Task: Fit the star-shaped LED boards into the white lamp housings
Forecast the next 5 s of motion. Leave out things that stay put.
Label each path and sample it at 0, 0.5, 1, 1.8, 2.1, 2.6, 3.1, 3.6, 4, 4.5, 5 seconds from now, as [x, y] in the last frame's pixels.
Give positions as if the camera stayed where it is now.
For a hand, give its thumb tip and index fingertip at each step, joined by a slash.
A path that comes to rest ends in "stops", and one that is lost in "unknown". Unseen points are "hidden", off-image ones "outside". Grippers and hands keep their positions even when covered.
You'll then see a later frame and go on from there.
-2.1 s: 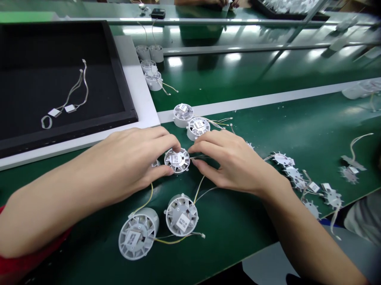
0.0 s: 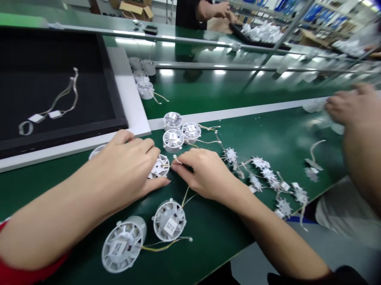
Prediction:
white round lamp housing: [158, 166] [165, 170] [162, 170] [156, 178] stops
star-shaped LED board with wire: [230, 156] [232, 155] [236, 138] [197, 146] [196, 156] [183, 164] [184, 144] [172, 143] [172, 152] [170, 163] [173, 160]
left hand: [167, 177]/[152, 165] [169, 179]/[170, 173] [188, 169]/[182, 160] [182, 151]/[171, 177] [140, 108]/[156, 118] [148, 104]/[146, 109] [197, 149]/[187, 133] [185, 148]/[190, 137] [179, 149]/[195, 134] [180, 155]/[195, 155] [171, 155]/[176, 146]
right hand: [173, 165]/[177, 172] [227, 153]/[236, 150] [228, 143]/[228, 136] [194, 157]/[195, 137] [195, 155]/[194, 145] [190, 148]/[194, 170] [196, 141]/[195, 163] [201, 143]/[201, 154] [186, 157]/[177, 154] [184, 163]/[182, 176] [176, 162]/[189, 172]

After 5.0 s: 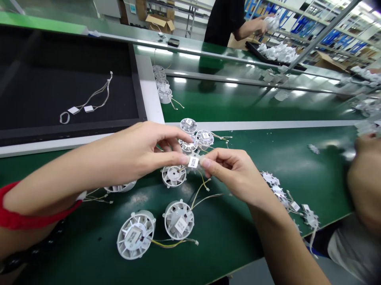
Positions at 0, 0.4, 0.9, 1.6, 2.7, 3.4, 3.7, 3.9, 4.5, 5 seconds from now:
white round lamp housing: [174, 174] [174, 174] [177, 175] [178, 176] [177, 177] [178, 172] [179, 171] [175, 165] [175, 157] [180, 154]
star-shaped LED board with wire: [194, 162] [177, 174] [178, 173] [178, 175] [177, 176] [178, 171] [179, 171] [175, 164] [176, 155] [181, 152]
star-shaped LED board with wire: hidden [240, 166] [240, 166] [240, 166] [240, 166] [240, 166] [240, 166] [240, 166] [240, 163] [255, 144]
left hand: [191, 157]/[192, 149] [173, 193]/[159, 177] [170, 191]/[168, 178] [172, 185]/[174, 177] [182, 193]/[182, 172] [185, 182]/[180, 170] [188, 174]/[183, 169] [181, 170]/[178, 162] [180, 160]/[176, 153] [195, 159]/[190, 142]
right hand: [193, 164]/[203, 175] [176, 176]/[193, 184] [176, 171]/[197, 182] [176, 177]/[202, 182] [195, 177]/[195, 184] [195, 178]/[195, 184] [196, 176]/[196, 183] [190, 168]/[188, 173] [232, 158]/[236, 161] [265, 129]/[269, 139]

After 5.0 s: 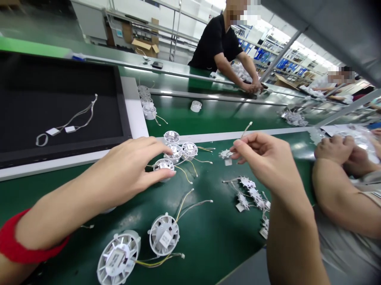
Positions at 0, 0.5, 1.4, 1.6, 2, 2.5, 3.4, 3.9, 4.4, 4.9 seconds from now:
star-shaped LED board with wire: [226, 154] [171, 161] [165, 164] [160, 170] [168, 158] [168, 160] [171, 161] [165, 159] [163, 160] [163, 168]
left hand: [176, 172]/[172, 156] [190, 187]/[189, 141] [183, 146]/[168, 157] [188, 151]/[167, 161] [181, 145]/[166, 159] [182, 147]/[153, 166] [178, 162]/[180, 151] [174, 159]/[173, 148] [169, 159]/[172, 151] [169, 166]/[174, 156]
right hand: [232, 141]/[236, 149] [188, 129]/[199, 141] [178, 165]/[172, 159] [167, 180]/[160, 158] [156, 170]/[162, 156] [149, 179]/[163, 163] [151, 179]/[168, 167] [157, 177]/[164, 156] [177, 161]/[169, 165] [173, 161]/[176, 177]

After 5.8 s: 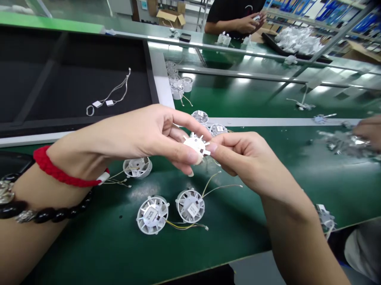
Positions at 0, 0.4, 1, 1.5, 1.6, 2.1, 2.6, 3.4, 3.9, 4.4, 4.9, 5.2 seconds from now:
white round lamp housing: [138, 167] [138, 167] [138, 167] [138, 167] [138, 167] [138, 167] [147, 169] [165, 159] [151, 166] [160, 169] [167, 172] [163, 170]
star-shaped LED board with wire: [196, 148] [198, 142] [201, 141] [201, 143] [202, 143] [204, 138] [194, 147] [170, 171] [178, 171] [185, 175] [185, 154] [168, 165]
left hand: [207, 158]/[218, 146] [214, 153]/[222, 138] [214, 141]/[225, 136] [212, 143]/[216, 137] [217, 143]/[217, 132] [175, 135]/[175, 131] [137, 174]/[156, 164] [171, 164]/[173, 151] [163, 175]/[165, 169] unknown
right hand: [201, 144]/[214, 168] [202, 140]/[215, 162] [208, 138]/[204, 153] [203, 146]/[208, 157] [202, 146]/[207, 155] [206, 142]/[217, 159] [199, 148]/[203, 163] [171, 171]/[182, 181] [179, 172]/[189, 182] [190, 179]/[197, 178] [186, 156]/[201, 164] [171, 166]/[187, 176]

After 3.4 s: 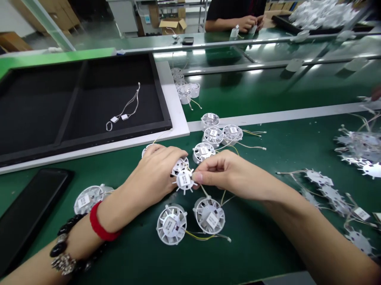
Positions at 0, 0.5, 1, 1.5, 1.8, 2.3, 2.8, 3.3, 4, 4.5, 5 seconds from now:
white round lamp housing: [179, 167] [167, 176] [174, 178] [181, 180] [179, 180] stops
star-shaped LED board with wire: [185, 180] [193, 179] [201, 182] [197, 163] [183, 174] [181, 181] [181, 181] [181, 182] stops
left hand: [185, 171]/[186, 158] [178, 184]/[179, 177] unknown
right hand: [186, 181]/[198, 190] [193, 181]/[205, 190] [206, 186]/[213, 185] [200, 165]/[216, 172] [185, 176]/[203, 185] [184, 178]/[191, 182] [186, 177]/[194, 183] [187, 176]/[194, 185] [199, 177]/[197, 183] [198, 178]/[198, 186] [180, 196]/[183, 177]

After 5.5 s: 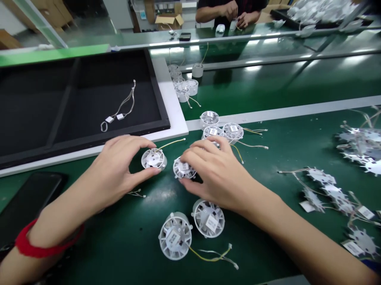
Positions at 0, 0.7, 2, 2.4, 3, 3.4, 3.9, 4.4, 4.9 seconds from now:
white round lamp housing: [185, 169] [223, 152] [218, 152] stops
white round lamp housing: [154, 160] [159, 181] hidden [162, 189] [162, 189] [162, 189] [162, 189] [162, 189] [163, 184]
star-shaped LED board with wire: [185, 167] [223, 150] [218, 150] stops
star-shaped LED board with wire: [317, 175] [317, 175] [321, 172] [249, 155] [159, 172] [159, 183] [159, 185] [158, 187] [161, 184]
left hand: [160, 169]/[156, 151] [163, 191]/[170, 164] unknown
right hand: [180, 175]/[182, 168] [179, 171]/[176, 175] [315, 166]/[305, 172] [261, 120]/[268, 129] [196, 133]/[204, 120] [174, 179]/[168, 178] [175, 179]/[173, 191] [165, 186]/[176, 194] [172, 178]/[184, 191]

